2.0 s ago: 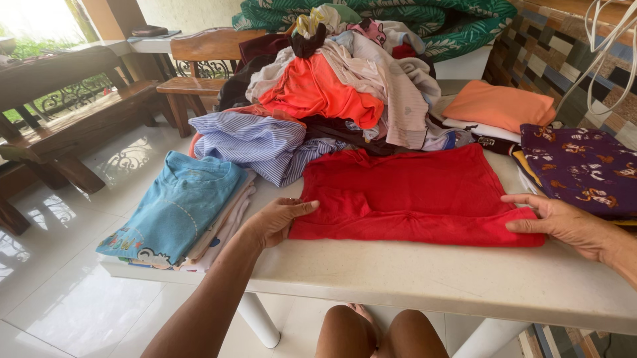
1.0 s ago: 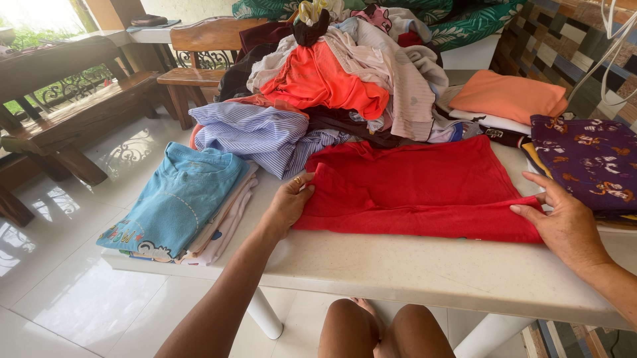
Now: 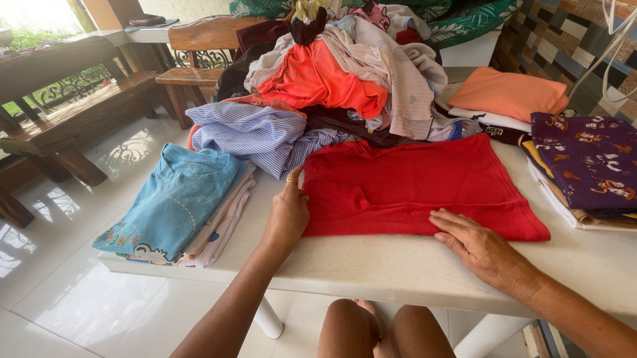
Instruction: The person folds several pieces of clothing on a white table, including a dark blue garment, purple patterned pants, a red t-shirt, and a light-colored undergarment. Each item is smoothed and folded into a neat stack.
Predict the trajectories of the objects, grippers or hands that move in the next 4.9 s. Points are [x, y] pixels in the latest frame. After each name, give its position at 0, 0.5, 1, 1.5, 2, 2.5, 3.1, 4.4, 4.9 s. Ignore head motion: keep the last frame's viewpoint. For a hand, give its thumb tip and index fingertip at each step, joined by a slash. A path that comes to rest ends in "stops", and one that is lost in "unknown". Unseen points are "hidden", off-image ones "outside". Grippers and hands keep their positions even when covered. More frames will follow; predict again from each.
red cartoon-print t-shirt: [413, 189] [413, 191] [413, 192] [413, 190] [416, 189] [411, 183] [407, 190] [410, 210] [412, 208]
left hand: [301, 199]/[297, 165] [298, 203]/[296, 169] [297, 204]/[298, 171] [299, 198]/[297, 163] [298, 201]/[296, 177] [338, 236]/[346, 213] [295, 224]/[314, 214] [324, 159]/[330, 148] [329, 154]/[327, 141]
right hand: [441, 241]/[434, 220] [464, 244]/[479, 206] [458, 256]/[461, 214] [418, 199]/[411, 192] [343, 216]/[342, 194] [461, 166]/[454, 153] [536, 252]/[514, 238] [447, 158]/[448, 147] [480, 159]/[478, 153]

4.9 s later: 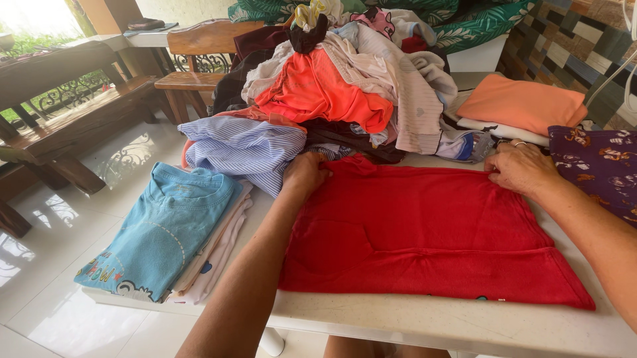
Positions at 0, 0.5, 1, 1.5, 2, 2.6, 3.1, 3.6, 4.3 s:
red cartoon-print t-shirt: [418, 233] [419, 244] [423, 252] [422, 252] [418, 250] [429, 237] [433, 244] [436, 245] [438, 243]
left hand: [329, 175]/[327, 160] [317, 187]/[317, 186] [306, 239]/[308, 228] [296, 231]/[308, 220] [303, 199]/[289, 208] [309, 194]/[299, 177] [323, 204]/[341, 200] [343, 233]/[355, 216] [361, 208]/[360, 203]
right hand: [491, 180]/[488, 173] [537, 193]/[532, 186] [548, 252]/[538, 243] [543, 259]/[533, 247] [503, 212]/[512, 192] [500, 190]/[503, 184] [375, 228]/[350, 230] [389, 236]/[387, 229] [383, 240]/[380, 223]

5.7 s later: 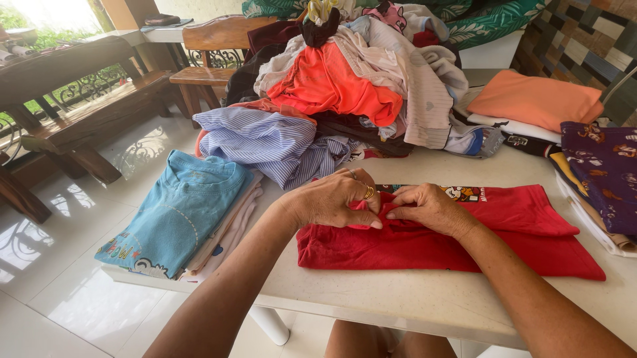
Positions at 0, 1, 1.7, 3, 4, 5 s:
red cartoon-print t-shirt: [443, 230] [438, 231] [438, 230] [438, 234] [444, 233] [407, 222]
left hand: [377, 229]/[371, 218] [343, 211]/[340, 194] [341, 260]/[353, 220] [329, 198]/[325, 182] [347, 218]/[332, 193] [349, 216]/[345, 195]
right hand: [389, 217]/[392, 214] [394, 205]/[385, 188] [381, 244]/[377, 231] [373, 213]/[365, 198] [361, 232]/[364, 202] [361, 219]/[356, 197]

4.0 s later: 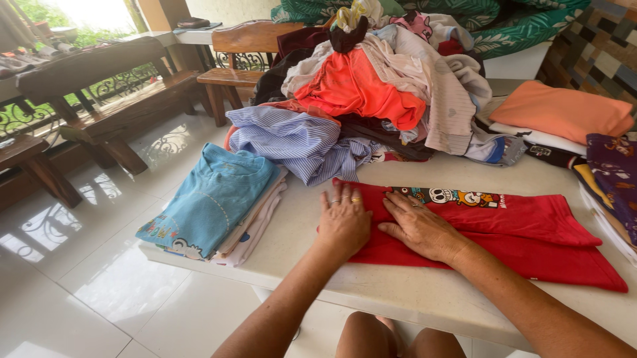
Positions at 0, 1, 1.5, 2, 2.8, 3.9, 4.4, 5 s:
red cartoon-print t-shirt: [466, 232] [428, 220] [407, 218] [444, 221] [466, 228] [459, 233] [457, 229] [388, 219]
left hand: [370, 213]/[357, 188] [371, 211]/[369, 192] [394, 198]/[392, 189] [371, 204]/[360, 186] [381, 205]/[367, 184] [453, 218]/[435, 191] [471, 220]/[457, 197] [327, 167]/[365, 180]
right hand: [383, 226]/[387, 198] [383, 215]/[379, 194] [384, 222]/[377, 216] [406, 216]/[408, 198] [420, 212]/[431, 184] [536, 220]/[568, 209] [540, 221]/[566, 215] [371, 178]/[382, 137]

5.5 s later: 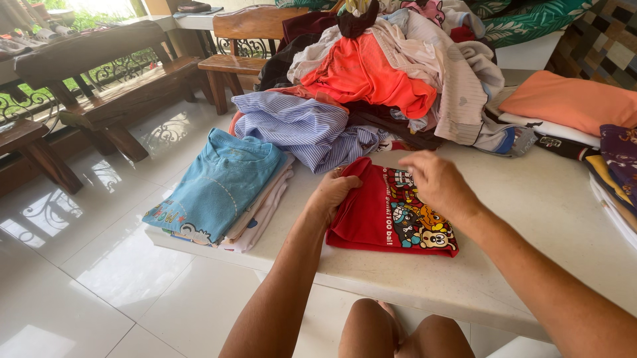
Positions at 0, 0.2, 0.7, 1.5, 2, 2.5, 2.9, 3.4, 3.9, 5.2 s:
red cartoon-print t-shirt: [391, 211] [388, 211] [390, 209] [390, 212] [390, 213] [392, 214] [390, 213] [396, 207] [541, 142] [432, 225]
left hand: [359, 179]/[359, 171] [357, 182]/[361, 177] [341, 170]/[333, 153] [375, 191]/[364, 174] [365, 194]/[348, 176] [375, 187]/[363, 171] [399, 176]/[390, 159] [439, 172]/[443, 159] [438, 118]/[449, 104] [407, 211]/[394, 190]
right hand: [410, 168]/[401, 162] [400, 193]/[390, 182] [387, 192]/[391, 167] [385, 201]/[392, 178] [395, 202]/[411, 187] [388, 195]/[402, 174] [429, 227]/[459, 210] [453, 230]/[468, 224] [505, 168]/[514, 142] [448, 225]/[462, 180]

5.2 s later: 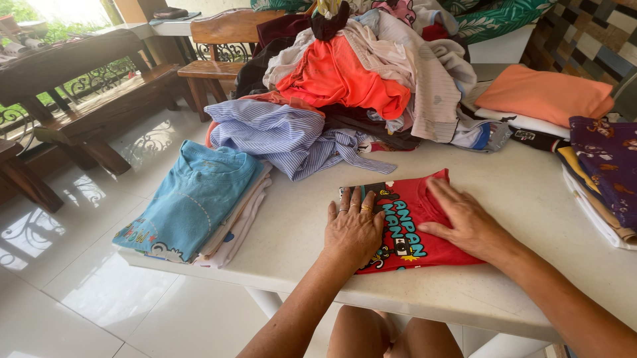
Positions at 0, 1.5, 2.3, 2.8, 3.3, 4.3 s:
red cartoon-print t-shirt: [406, 224] [392, 202] [181, 178] [191, 185] stops
left hand: [380, 211]/[367, 190] [329, 191]/[322, 188] [119, 200]/[96, 192] [156, 182]/[129, 172] [221, 205]/[165, 183] [227, 196]/[168, 172]
right hand: [422, 223]/[433, 178] [422, 201]/[420, 187] [219, 138]/[216, 113] [187, 132]/[169, 118] [175, 167]/[175, 155] [184, 174]/[178, 153]

